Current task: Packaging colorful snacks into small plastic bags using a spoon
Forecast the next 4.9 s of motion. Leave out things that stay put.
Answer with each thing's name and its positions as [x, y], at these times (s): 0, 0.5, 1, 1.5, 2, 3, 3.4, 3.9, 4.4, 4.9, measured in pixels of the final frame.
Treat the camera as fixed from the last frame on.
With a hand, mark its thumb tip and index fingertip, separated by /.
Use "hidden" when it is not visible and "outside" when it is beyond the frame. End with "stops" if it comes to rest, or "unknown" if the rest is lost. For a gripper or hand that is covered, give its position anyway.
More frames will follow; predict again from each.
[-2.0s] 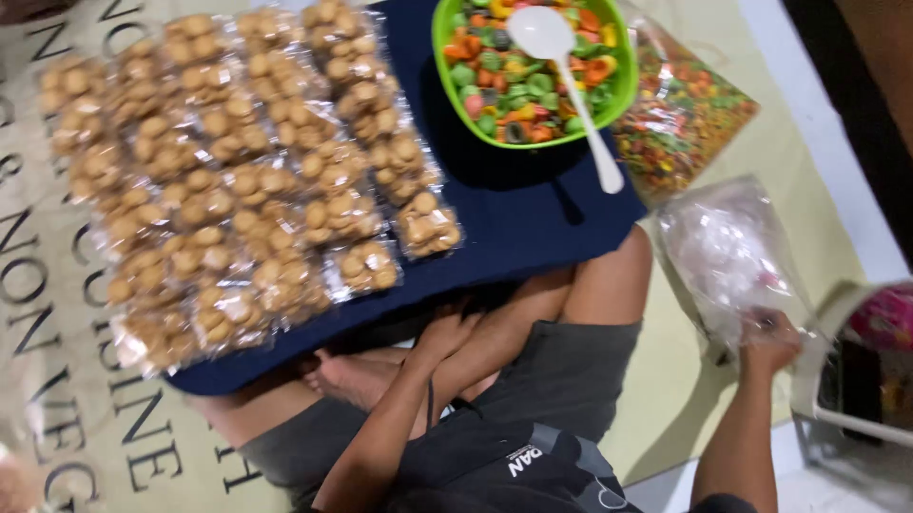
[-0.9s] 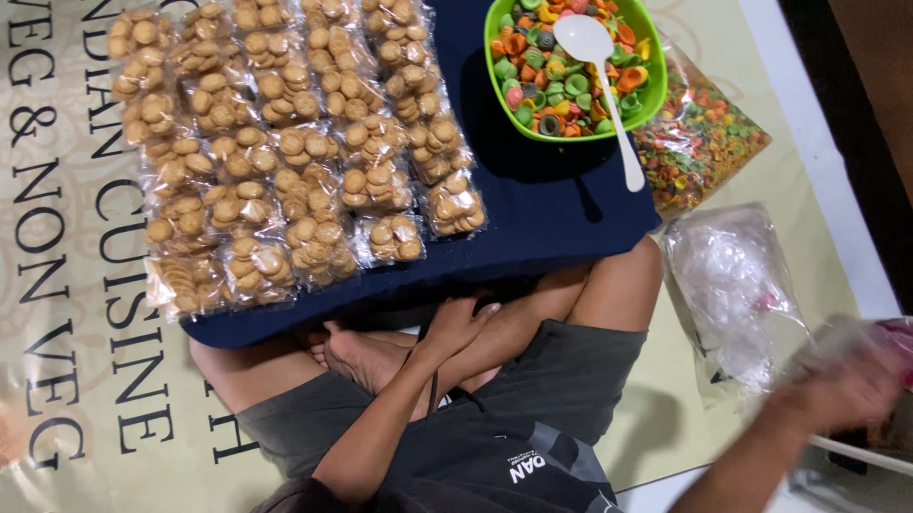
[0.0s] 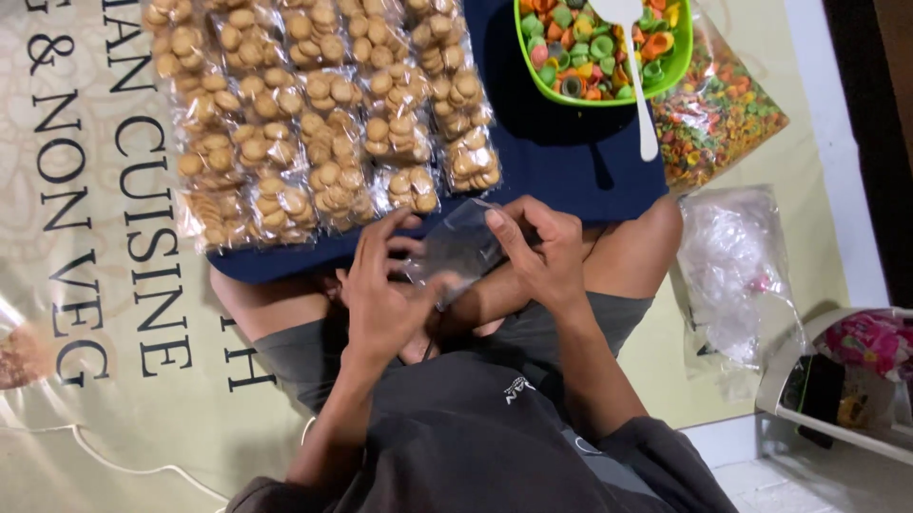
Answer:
white plastic spoon: [632, 54] [632, 54] [632, 54] [630, 73] [633, 53] [665, 81] [685, 80] [686, 83] [683, 94] [625, 145]
small clear plastic bag: [456, 251] [429, 172] [424, 166] [450, 181] [459, 199] [467, 205] [462, 198] [469, 195] [487, 158] [500, 125]
left hand: [466, 276]/[422, 216] [434, 185]/[441, 177] [429, 163]/[416, 173] [455, 191]/[467, 181] [461, 198]/[463, 169] [461, 185]/[478, 178] [460, 187]/[461, 154] [461, 180]/[461, 140] [474, 137]/[472, 89] [491, 102]/[496, 61]
right hand: [490, 214]/[489, 232] [602, 161]/[570, 166] [596, 139]/[671, 123] [712, 83]/[689, 84] [661, 34]/[667, 12] [745, 41]/[730, 39] [769, 40]/[754, 38] [778, 36]/[764, 38] [795, 41]/[784, 43] [757, 55]/[733, 60]

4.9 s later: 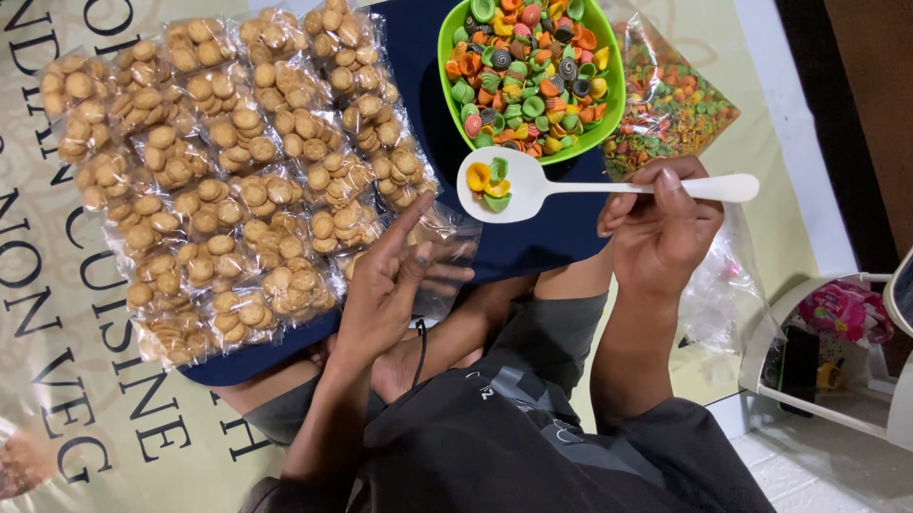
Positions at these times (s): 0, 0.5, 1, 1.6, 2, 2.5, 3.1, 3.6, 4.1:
white plastic spoon: [578, 187] [556, 198] [543, 213] [543, 208] [540, 203] [535, 205] [527, 217] [541, 198] [597, 123]
small clear plastic bag: [442, 261] [449, 270] [446, 278] [441, 280] [440, 277] [451, 274] [445, 281] [439, 277] [425, 247]
left hand: [429, 250]/[430, 191] [428, 250]/[435, 193] [444, 258]/[440, 200] [454, 271]/[425, 206] [442, 264]/[427, 206] [453, 266]/[433, 206] [450, 263]/[429, 201] [436, 250]/[444, 234] [441, 258]/[427, 239]
right hand: [671, 176]/[651, 179] [635, 185]/[618, 187] [617, 193]/[602, 193] [620, 189]/[602, 196] [617, 189]/[598, 194] [613, 195]/[590, 196] [596, 197]/[580, 201] [624, 180]/[604, 183] [676, 121]/[660, 124]

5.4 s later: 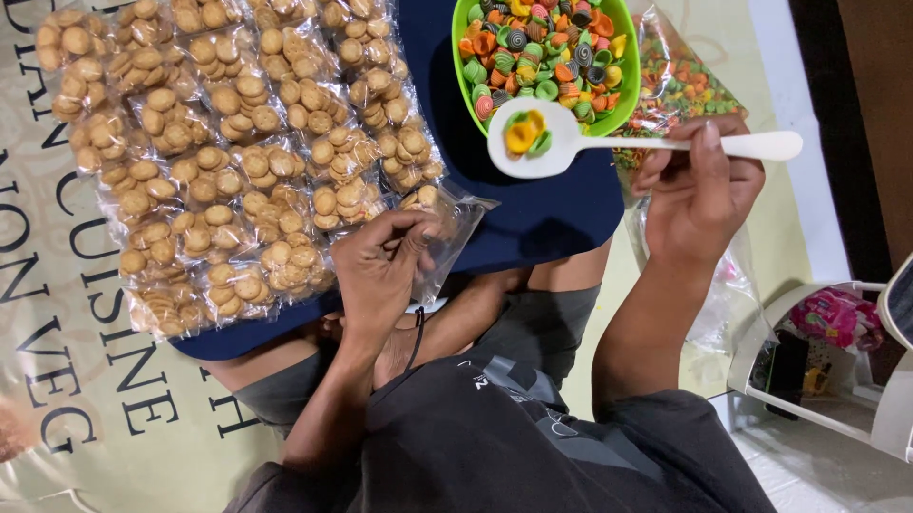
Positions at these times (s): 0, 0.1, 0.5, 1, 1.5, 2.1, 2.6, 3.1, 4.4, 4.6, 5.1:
white plastic spoon: [613, 143] [602, 156] [579, 176] [576, 178] [559, 181] [553, 181] [557, 173] [569, 166] [708, 103] [698, 99] [655, 92]
small clear plastic bag: [448, 239] [451, 242] [454, 257] [458, 259] [449, 269] [449, 264] [449, 258] [454, 256] [451, 284] [432, 273] [459, 277]
left hand: [436, 227]/[434, 218] [439, 231]/[436, 220] [449, 234]/[445, 220] [455, 235]/[440, 227] [437, 235]/[437, 234] [471, 276]/[453, 184] [468, 270]/[452, 195] [465, 269]/[447, 188] [432, 271]/[441, 279] [412, 230]/[434, 226] [444, 244]/[455, 258]
right hand: [710, 131]/[693, 134] [698, 141]/[678, 145] [661, 156]/[648, 156] [653, 167]/[635, 164] [633, 167]/[615, 165] [621, 175]/[610, 166] [633, 175]/[622, 166] [649, 175]/[636, 163] [767, 138]/[749, 131] [752, 134]/[727, 115] [708, 122]/[681, 113]

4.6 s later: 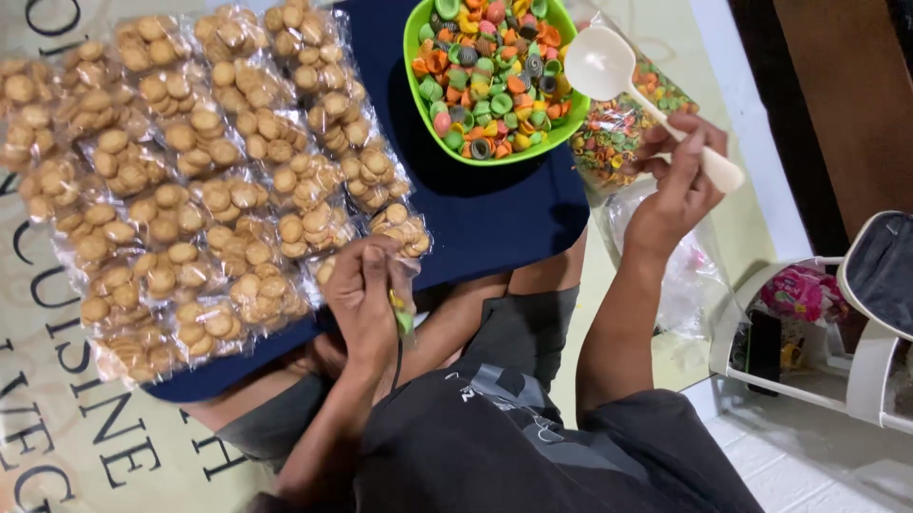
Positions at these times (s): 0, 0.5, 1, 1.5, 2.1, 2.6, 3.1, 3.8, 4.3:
white plastic spoon: [642, 101] [602, 97] [612, 96] [601, 90] [593, 100] [601, 101] [569, 163] [546, 187] [538, 195]
small clear plastic bag: [401, 292] [431, 293] [427, 277] [412, 263] [414, 268] [413, 256] [413, 260] [415, 262] [416, 274]
left hand: [377, 251]/[400, 246] [412, 262]/[425, 274] [415, 259]/[421, 243] [454, 284]/[425, 253] [436, 275]/[416, 235] [423, 266]/[417, 241] [443, 291]/[414, 246] [423, 268]/[422, 271] [417, 264]/[425, 279]
right hand: [695, 131]/[671, 114] [655, 122]/[630, 115] [676, 119]/[655, 112] [655, 109]/[634, 104] [656, 115]/[635, 113] [677, 121]/[656, 116] [662, 162]/[640, 161] [636, 175]/[612, 180] [627, 181]/[600, 184]

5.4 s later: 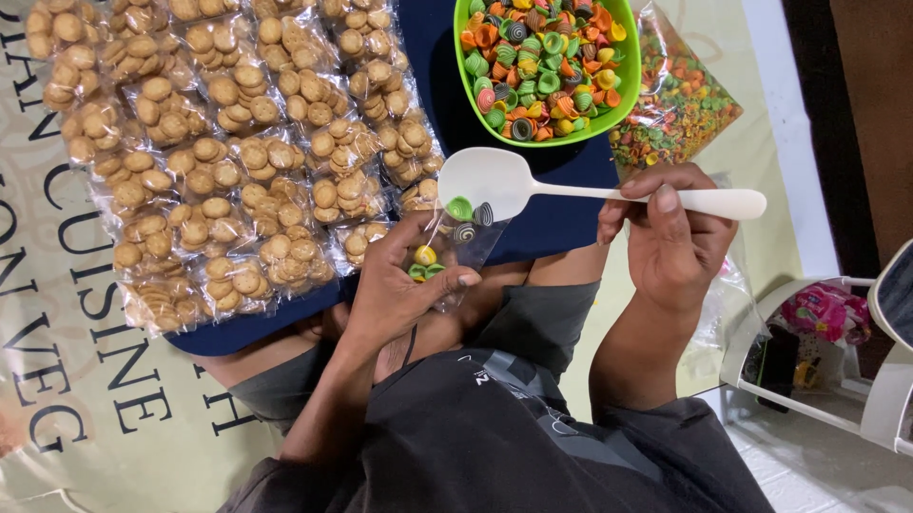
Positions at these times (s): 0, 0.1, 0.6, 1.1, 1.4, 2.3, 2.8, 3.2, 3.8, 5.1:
white plastic spoon: [573, 191] [573, 190] [578, 183] [569, 198] [558, 204] [609, 124] [687, 96] [662, 92] [646, 90] [652, 117]
small clear plastic bag: [451, 254] [451, 253] [456, 246] [450, 245] [445, 248] [421, 228] [416, 239] [435, 249] [438, 247] [430, 241]
left hand: [475, 272]/[458, 223] [474, 270]/[459, 221] [472, 277]/[454, 207] [469, 271]/[441, 200] [470, 267]/[444, 201] [400, 228]/[403, 218] [378, 210]/[401, 212] [416, 229]/[426, 214] [434, 235]/[458, 202] [382, 219]/[448, 194]
right hand: [669, 192]/[635, 194] [667, 194]/[636, 195] [674, 202]/[648, 194] [668, 211]/[644, 200] [653, 215]/[631, 204] [698, 150]/[673, 144] [731, 134]/[711, 114] [696, 121]/[662, 121] [682, 112]/[663, 109] [733, 144]/[715, 143]

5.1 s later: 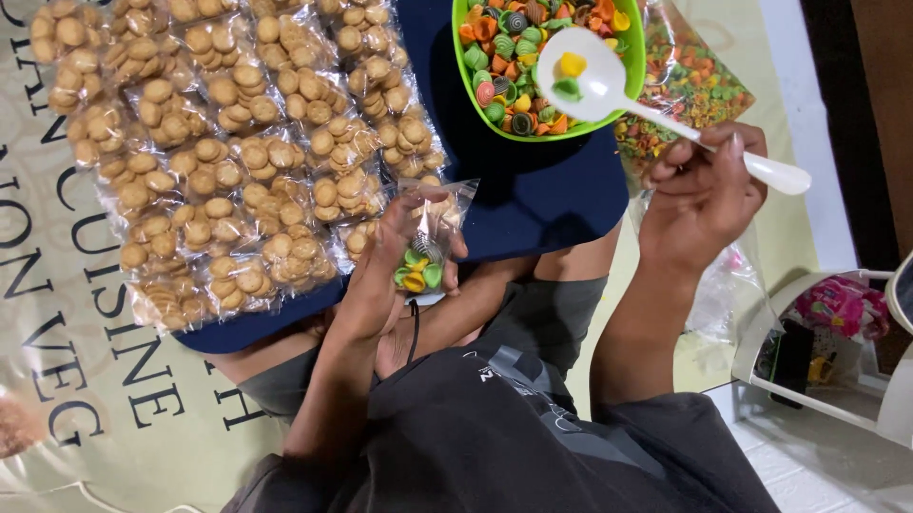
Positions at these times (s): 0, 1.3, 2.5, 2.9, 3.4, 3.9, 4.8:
white plastic spoon: [649, 114] [542, 204] [598, 80] [589, 87] stops
small clear plastic bag: [427, 242] [436, 256] [408, 234] [411, 231] [420, 231] [431, 264] [442, 284]
yellow snack piece: [571, 64] [435, 200] [401, 258] [406, 259] [403, 269] [458, 226] [442, 262]
left hand: [377, 221]/[445, 194] [411, 216]/[459, 216] [386, 203]/[429, 206] [388, 209]/[429, 200] [391, 217]/[439, 210] [408, 232]/[460, 220] [445, 258]/[465, 238]
right hand: [733, 139]/[715, 138] [626, 222]/[598, 223] [580, 144]/[620, 109] [560, 194]/[611, 174] [415, 285]/[395, 285] [469, 234]/[465, 221] [465, 256]/[443, 234]

